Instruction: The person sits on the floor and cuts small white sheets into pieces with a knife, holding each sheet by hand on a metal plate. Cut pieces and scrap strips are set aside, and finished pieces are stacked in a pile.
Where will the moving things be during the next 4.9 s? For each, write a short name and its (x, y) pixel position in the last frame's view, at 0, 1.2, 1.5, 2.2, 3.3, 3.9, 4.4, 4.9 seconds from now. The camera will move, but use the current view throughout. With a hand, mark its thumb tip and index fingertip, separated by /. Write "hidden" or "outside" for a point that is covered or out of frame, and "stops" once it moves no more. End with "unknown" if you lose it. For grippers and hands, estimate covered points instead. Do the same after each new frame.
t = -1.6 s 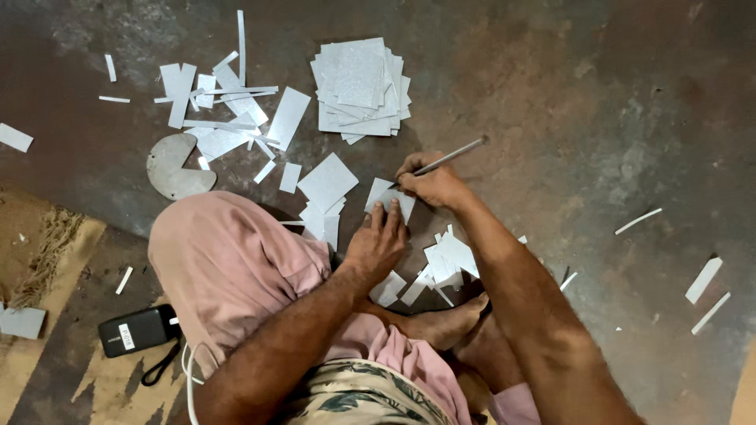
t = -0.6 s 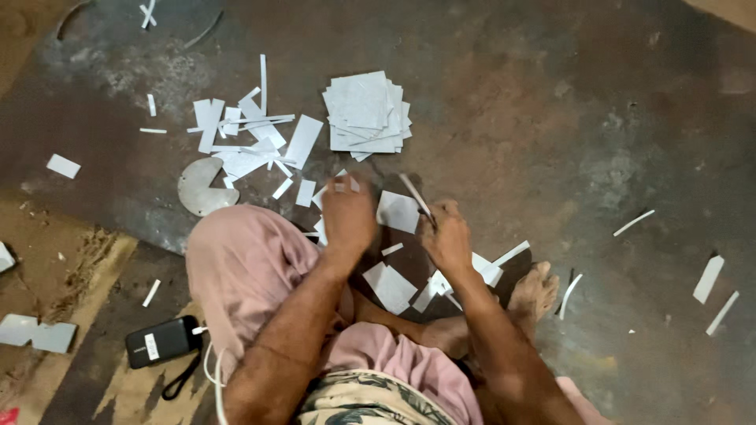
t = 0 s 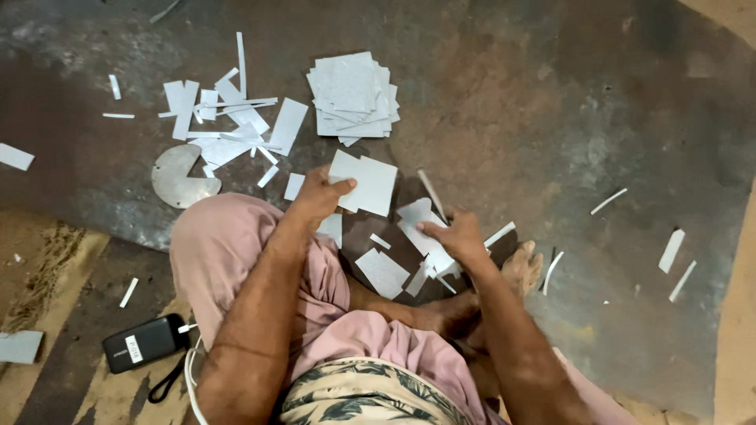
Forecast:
long metal scribing tool: (432, 196) (469, 187) (465, 182) (455, 188) (464, 182) (469, 183) (392, 185) (408, 128)
square white sheet: (419, 222) (430, 202) (424, 196) (413, 204) (421, 197) (423, 192) (394, 204) (380, 146)
left hand: (359, 176)/(358, 168) (364, 198)/(345, 163) (374, 180)/(376, 170) (381, 205)/(356, 165) (339, 181)/(330, 174) (388, 199)/(389, 192) (392, 183)/(385, 170) (363, 165)/(339, 150)
right hand: (420, 226)/(434, 221) (445, 207)/(451, 210) (442, 203)/(448, 206) (431, 207)/(436, 209) (439, 202)/(446, 204) (442, 199)/(447, 203) (388, 225)/(394, 205) (396, 153)/(405, 152)

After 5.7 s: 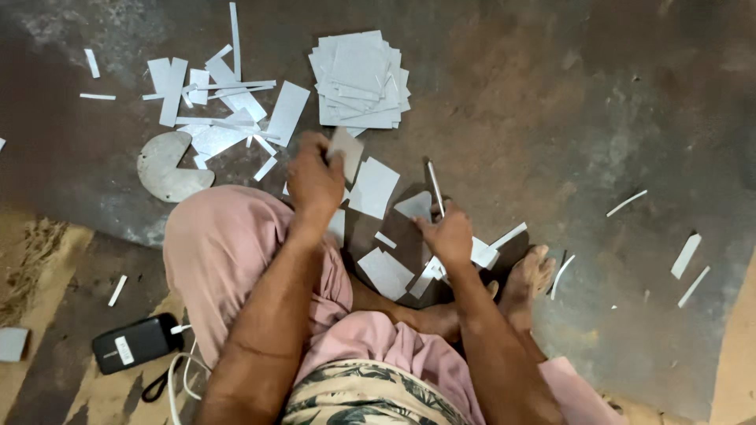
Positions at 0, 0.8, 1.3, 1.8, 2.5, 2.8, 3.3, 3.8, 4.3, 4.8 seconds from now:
long metal scribing tool: (436, 189) (431, 160) (409, 190) (408, 198) (402, 204) (401, 201) (493, 209) (453, 221) (459, 241) (425, 170)
square white sheet: (345, 153) (402, 183) (406, 185) (404, 194) (402, 200) (401, 198) (402, 198) (401, 199) (401, 200) (398, 206)
left hand: (342, 154)/(327, 143) (397, 189)/(401, 179) (383, 182)/(386, 175) (382, 206)/(383, 189) (372, 211)/(379, 202) (397, 231)/(398, 219) (397, 231)/(402, 211) (397, 233)/(403, 211) (402, 234)/(405, 210) (404, 236)/(408, 209)
right hand: (414, 220)/(435, 214) (425, 186)/(431, 177) (409, 210)/(421, 192) (410, 218)/(419, 203) (408, 223)/(414, 209) (411, 219)/(415, 205) (478, 187)/(457, 207) (427, 198)/(423, 193) (431, 229)/(431, 224) (388, 190)/(386, 186)

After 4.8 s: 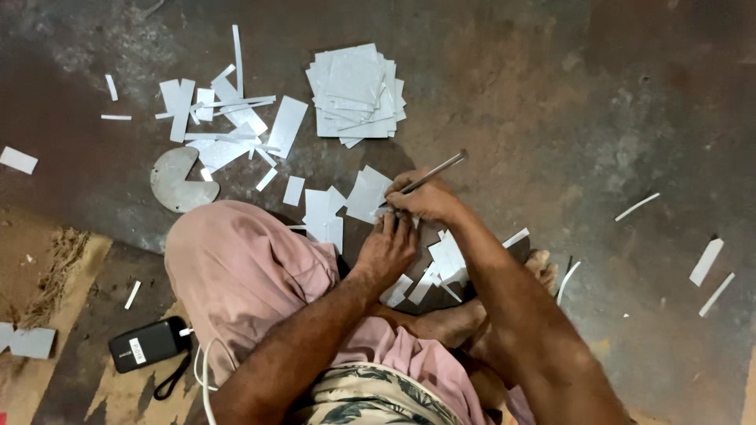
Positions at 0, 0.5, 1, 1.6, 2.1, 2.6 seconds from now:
long metal scribing tool: (425, 177) (441, 169) (449, 201) (422, 191) (426, 200) (478, 178)
square white sheet: (399, 213) (399, 214) (396, 210) (402, 205) (423, 226) (439, 196)
left hand: (406, 243)/(410, 216) (405, 244)/(404, 226) (402, 242)/(403, 222) (381, 214)/(379, 190) (387, 208)/(367, 180) (360, 162)/(348, 150)
right hand: (388, 197)/(387, 194) (401, 188)/(401, 187) (414, 192)/(413, 192) (424, 210)/(432, 201) (420, 242)/(449, 216) (456, 202)/(459, 197)

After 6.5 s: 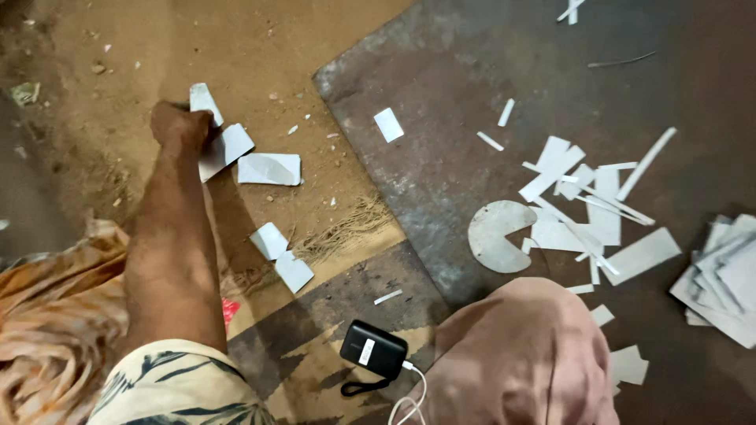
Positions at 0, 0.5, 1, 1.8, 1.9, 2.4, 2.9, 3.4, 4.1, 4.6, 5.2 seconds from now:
long metal scribing tool: hidden hidden hidden outside outside outside (690, 348) (705, 313) outside (741, 423) (691, 417)
small stack of rectangular white sheets: (226, 151) (226, 145) (200, 149) (473, 290) (514, 311) outside (732, 393) outside outside (720, 389) (682, 350)
small oval metal template: (204, 103) (217, 145) hidden hidden hidden hidden hidden hidden (715, 406) (670, 402) (673, 408)
rectangular white sheet: hidden hidden hidden hidden hidden hidden hidden hidden outside (683, 412) (688, 418)
left hand: (223, 104)/(198, 96) (235, 165)/(219, 128) (256, 161)/(227, 123) outside/(338, 375) outside/(373, 418) (680, 367)/(692, 336) (651, 323)/(656, 310) (655, 278)/(657, 271) (708, 388)/(732, 386) (654, 340)/(681, 343) (643, 390)/(653, 384)

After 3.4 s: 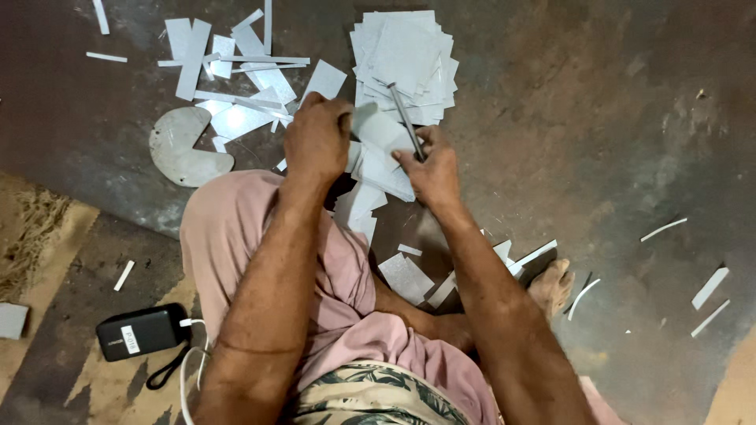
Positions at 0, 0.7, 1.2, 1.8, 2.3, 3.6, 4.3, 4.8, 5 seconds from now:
long metal scribing tool: (406, 122) (507, 175) (477, 189) (450, 206) (447, 205) (496, 194) (465, 190) (432, 178) (437, 168)
small oval metal template: hidden (441, 187) (434, 205) (432, 208) (430, 208) (429, 207) hidden hidden hidden
rectangular white sheet: hidden (438, 211) (436, 207) (437, 209) (435, 210) (433, 206) (420, 204) (421, 211) (422, 214)
left hand: (349, 114)/(351, 108) (430, 178)/(444, 166) (388, 166)/(407, 156) (407, 209)/(412, 200) (406, 215)/(416, 200) (438, 241)/(440, 219) (434, 244)/(441, 218) (430, 256)/(435, 233) (433, 249)/(438, 227)
right hand: (391, 146)/(412, 130) (479, 189)/(483, 189) (458, 207)/(461, 208) (445, 226)/(459, 206) (447, 225)/(457, 208) (484, 196)/(488, 201) (426, 211)/(418, 202) (420, 210)/(409, 207) (417, 203)/(408, 198)

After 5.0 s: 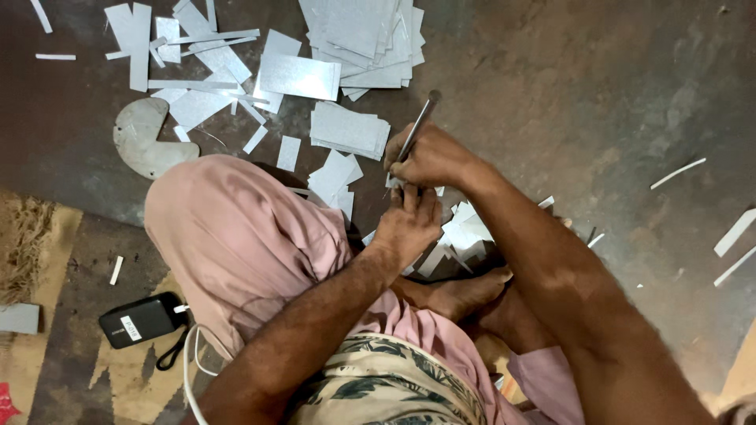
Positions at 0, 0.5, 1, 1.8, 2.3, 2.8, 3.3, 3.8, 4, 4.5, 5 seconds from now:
long metal scribing tool: (416, 130) (475, 150) (473, 235) (427, 139) (464, 122) (497, 225) (450, 152) (426, 142) (464, 124) (504, 104) (437, 148)
small stack of rectangular white sheets: (348, 130) (348, 130) (348, 130) (348, 130) (348, 130) (348, 130) (349, 137) (350, 140) (338, 147) stops
small oval metal template: hidden (407, 175) (409, 173) (411, 174) (413, 175) (413, 171) (418, 166) (419, 174) (457, 149) (464, 137) (420, 149)
rectangular white sheet: (409, 181) (410, 173) (410, 171) (406, 174) (414, 174) (413, 168) (418, 165) (417, 178) (452, 156) (463, 157) (463, 157)
rectangular white sheet: hidden hidden hidden hidden hidden hidden hidden (366, 116) (372, 110) (412, 146) (420, 150)
left hand: (423, 216)/(427, 193) (429, 209)/(429, 185) (420, 208)/(425, 181) (420, 220)/(424, 186) (429, 212)/(431, 183) (422, 208)/(424, 186) (365, 145)/(375, 116) (356, 139)/(342, 104) (373, 118)/(358, 114) (402, 129)/(402, 111) (404, 140)/(415, 131)
right hand: (397, 170)/(389, 166) (422, 161)/(418, 158) (445, 191)/(446, 184) (400, 176)/(392, 170) (411, 155)/(409, 155) (454, 185)/(452, 181) (445, 180)/(459, 161) (427, 187)/(447, 157) (458, 157)/(480, 148) (484, 148)/(487, 145) (429, 178)/(449, 154)

